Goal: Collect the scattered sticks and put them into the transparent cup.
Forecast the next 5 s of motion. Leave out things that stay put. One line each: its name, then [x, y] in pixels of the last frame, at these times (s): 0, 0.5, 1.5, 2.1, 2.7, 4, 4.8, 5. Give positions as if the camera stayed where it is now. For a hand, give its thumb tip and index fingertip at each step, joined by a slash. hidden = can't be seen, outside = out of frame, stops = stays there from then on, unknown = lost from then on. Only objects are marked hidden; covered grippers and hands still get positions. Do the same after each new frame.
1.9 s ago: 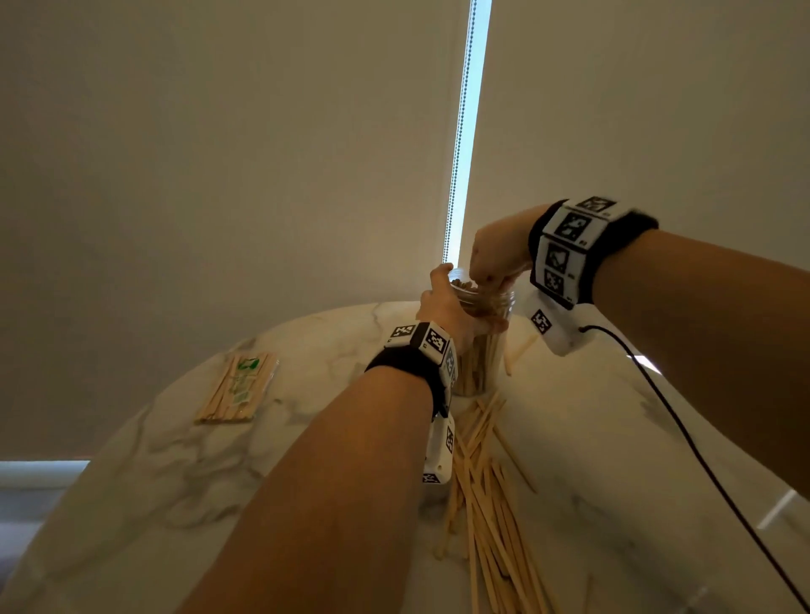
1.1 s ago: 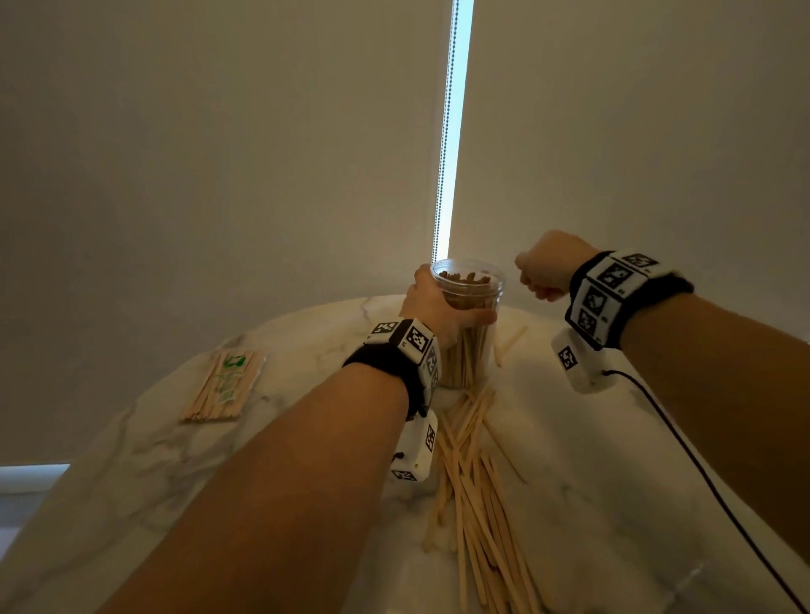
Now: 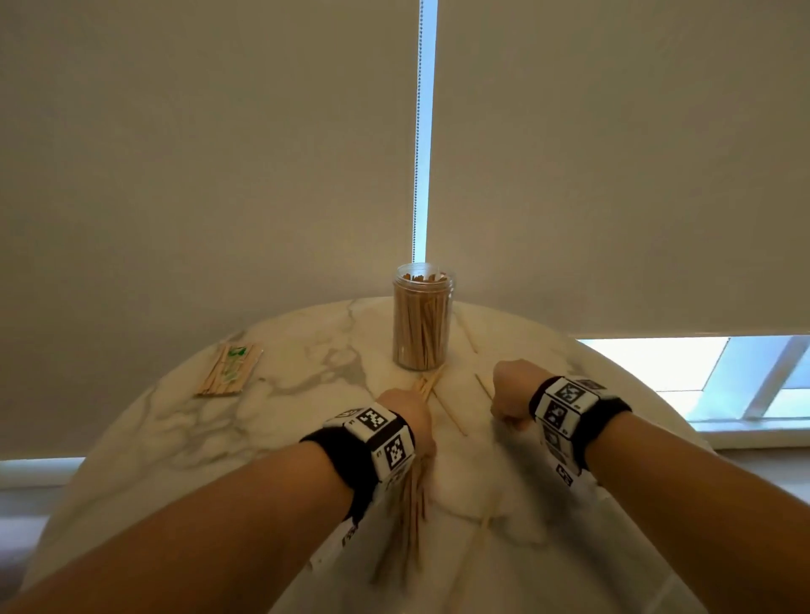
bunch of wooden sticks: [411, 475] [372, 449] [403, 356] [405, 347] [350, 373] [356, 354] [409, 381] [412, 384]
left hand: [439, 439]/[413, 425] [385, 407]/[388, 420] [416, 354]/[418, 353] [417, 333]/[423, 346] [340, 303]/[349, 323] [354, 323]/[374, 325] [407, 313]/[405, 361] [421, 336]/[402, 375]
right hand: [497, 407]/[509, 408] [466, 444]/[463, 438] [383, 230]/[356, 203] [393, 265]/[390, 279] [349, 461]/[376, 423] [360, 380]/[361, 387] [417, 388]/[439, 395] [408, 405]/[431, 395]

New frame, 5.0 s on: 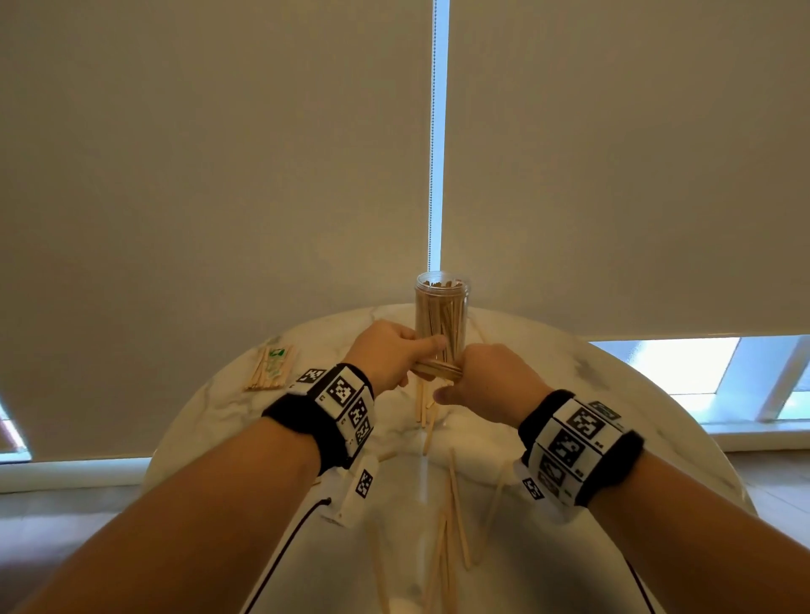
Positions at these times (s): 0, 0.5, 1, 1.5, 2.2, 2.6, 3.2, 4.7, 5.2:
bunch of wooden sticks: [439, 370] [423, 359] [452, 288] [452, 280] [449, 296] [449, 298] hidden hidden hidden
thin bunch of wooden sticks: hidden hidden [431, 401] [431, 401] [431, 401] [431, 401] [431, 401] [413, 365] [412, 388]
left hand: [446, 330]/[431, 363] [422, 328]/[431, 356] [408, 299]/[417, 303] [458, 310]/[422, 273] [460, 309]/[419, 276] [461, 311]/[420, 275] [460, 332]/[436, 324] [412, 383]/[417, 388] [407, 388]/[423, 382]
right hand: [435, 390]/[455, 382] [432, 326]/[461, 360] [459, 255]/[491, 281] [442, 262]/[467, 251] [448, 279]/[438, 282] [437, 280]/[438, 282] [481, 343]/[483, 342] [513, 427]/[518, 427] [515, 444]/[529, 439]

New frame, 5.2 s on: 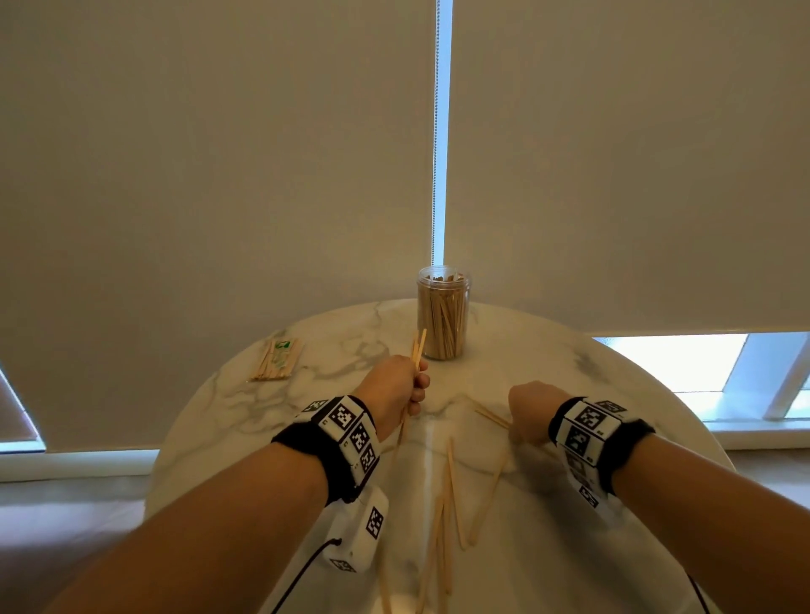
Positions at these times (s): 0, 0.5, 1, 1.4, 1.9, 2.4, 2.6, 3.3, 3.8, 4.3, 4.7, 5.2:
thin bunch of wooden sticks: [413, 377] [413, 382] [356, 361] [319, 435] [330, 438] [336, 413] [352, 408] [407, 372] [369, 369] [414, 343] [392, 301] [413, 294]
few loose wooden sticks: [443, 525] [443, 525] [443, 525] [445, 522] [426, 498] [457, 473] [465, 452] hidden hidden hidden hidden hidden
left hand: [407, 377]/[423, 371] [425, 356]/[435, 367] [364, 350]/[371, 373] [344, 471]/[317, 455] [341, 447]/[322, 464] [343, 390]/[358, 396] [355, 376]/[370, 384] [403, 344]/[426, 362] [367, 335]/[378, 345] [410, 314]/[433, 313] [377, 278]/[395, 281] [423, 284]/[443, 287]
right hand: [512, 433]/[526, 428] [482, 391]/[486, 402] [437, 440]/[484, 466] [381, 491]/[464, 521] [405, 537]/[433, 527] [448, 495]/[462, 499] [460, 473]/[465, 466] [410, 374]/[410, 380] [457, 461]/[468, 461] [413, 297]/[414, 307] [412, 302]/[404, 327] [419, 303]/[416, 318]

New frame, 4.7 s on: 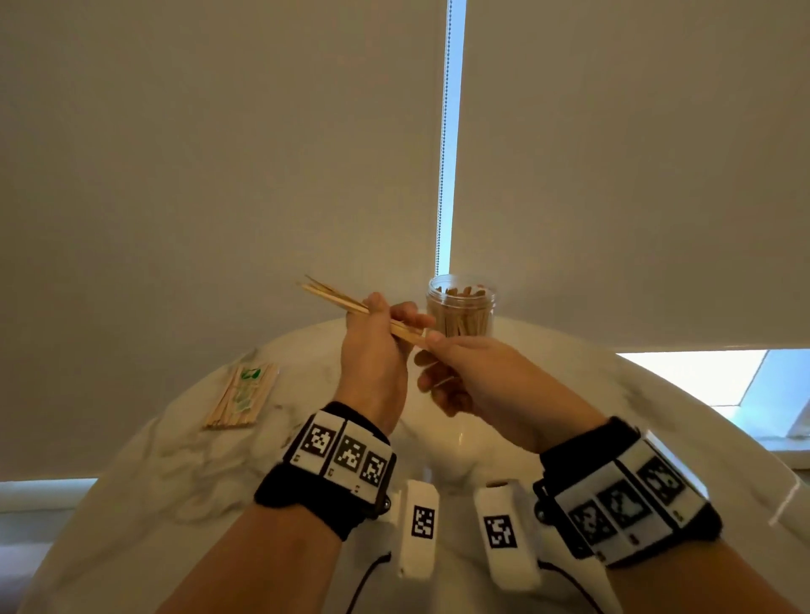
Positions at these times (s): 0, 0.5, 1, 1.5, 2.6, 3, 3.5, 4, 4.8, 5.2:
thin bunch of wooden sticks: [396, 328] [426, 319] [424, 335] [438, 341] [464, 361] [464, 356] [447, 344] [486, 279] [461, 298] [459, 296]
left hand: [374, 295]/[399, 299] [441, 305]/[468, 309] [340, 261]/[377, 271] [396, 279]/[401, 267] [467, 318]/[458, 344] [466, 309]/[448, 349] [420, 306]/[428, 344] [506, 309]/[412, 260] [489, 324]/[432, 275] [489, 325]/[432, 274]
right hand: [427, 332]/[414, 366] [435, 333]/[430, 354] [447, 347]/[462, 379] [435, 350]/[457, 385] [449, 386]/[469, 390] [443, 381]/[470, 380] [462, 319]/[479, 358] [484, 251]/[495, 256] [459, 275]/[472, 281] [459, 281]/[458, 280]

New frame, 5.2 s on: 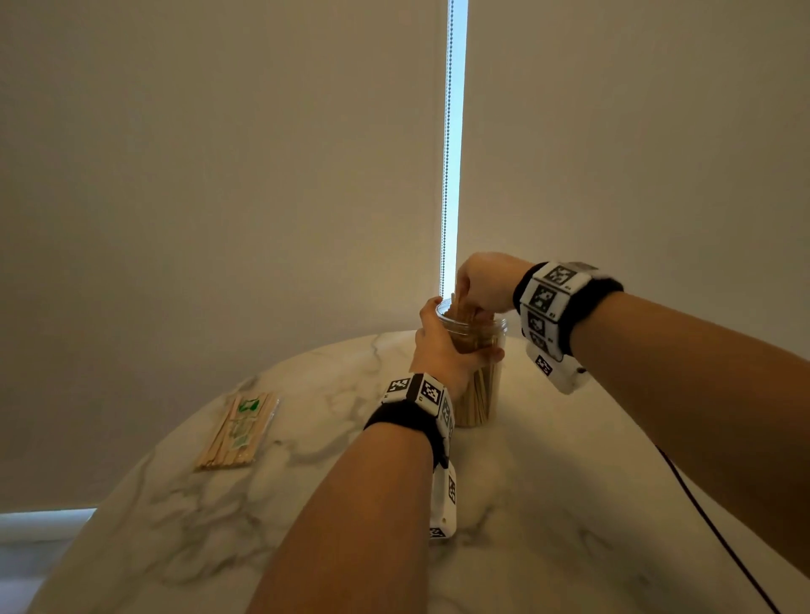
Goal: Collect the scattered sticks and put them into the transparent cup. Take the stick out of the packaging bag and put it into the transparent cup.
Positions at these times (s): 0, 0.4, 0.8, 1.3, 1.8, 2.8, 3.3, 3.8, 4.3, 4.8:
clear packaging bag with green label: [238, 429] [238, 429] [238, 429] [238, 429] [238, 429] [398, 421] [417, 364] [430, 394] [433, 370] [410, 351]
packet's bundle of wooden sticks: [234, 436] [234, 436] [234, 436] [234, 436] [234, 436] [399, 425] [419, 366] [434, 395] [437, 370] [412, 350]
left hand: [501, 351]/[439, 297] [503, 351]/[439, 297] [500, 350]/[436, 298] [502, 351]/[438, 297] [490, 358]/[409, 309] [372, 384]/[392, 379] [441, 339]/[436, 337] [443, 366]/[431, 367] [444, 341]/[441, 343] [415, 320]/[422, 322]
right hand: [467, 304]/[466, 303] [457, 311]/[450, 310] [460, 313]/[453, 307] [454, 301]/[450, 304] [455, 291]/[450, 300] [423, 400]/[406, 379] [466, 358]/[455, 364] [464, 379]/[467, 388] [474, 350]/[476, 352] [463, 370]/[452, 366]

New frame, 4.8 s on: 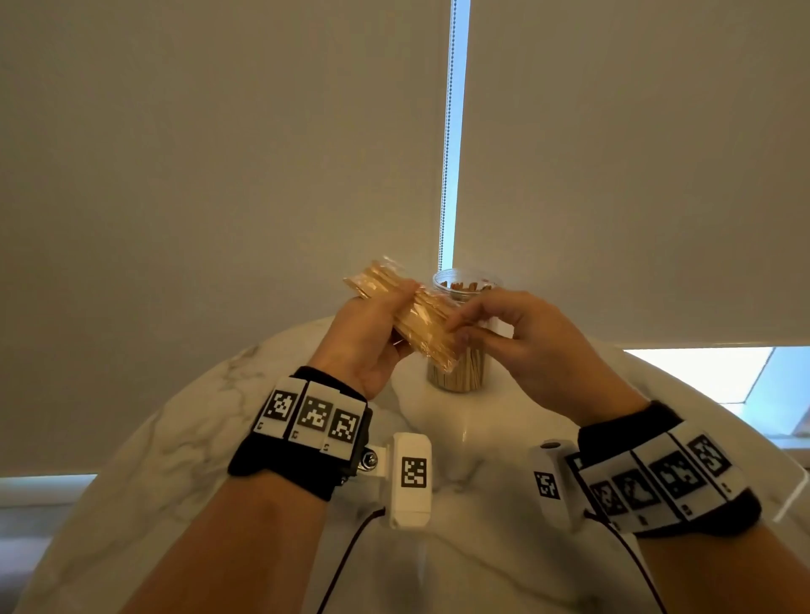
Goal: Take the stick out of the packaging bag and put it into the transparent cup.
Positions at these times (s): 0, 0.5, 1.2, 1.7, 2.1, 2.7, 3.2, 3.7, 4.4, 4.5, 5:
clear packaging bag with green label: [408, 313] [369, 302] [415, 292] [378, 285] [445, 343] [461, 356] [360, 335] [467, 426] stops
packet's bundle of wooden sticks: [410, 317] [368, 308] [440, 358] [480, 345] [508, 315] [468, 339] [478, 342] [489, 321] [447, 349] [442, 348] [392, 344]
left hand: [413, 285]/[420, 288] [361, 260]/[365, 251] [401, 249]/[398, 245] [326, 245]/[339, 241] [372, 274]/[388, 286] [379, 288]/[404, 291] [305, 296]/[317, 291] [397, 299]/[337, 329] [441, 282]/[450, 309] [427, 278]/[438, 302] [351, 271]/[368, 291]
right hand: [458, 330]/[447, 326] [480, 324]/[457, 359] [448, 348]/[447, 403] [494, 326]/[497, 383] [522, 308]/[524, 356] [453, 325]/[485, 385] [471, 384]/[480, 395] [480, 354]/[487, 371] [432, 373]/[438, 385] [429, 378]/[437, 383] [413, 392]/[437, 388]

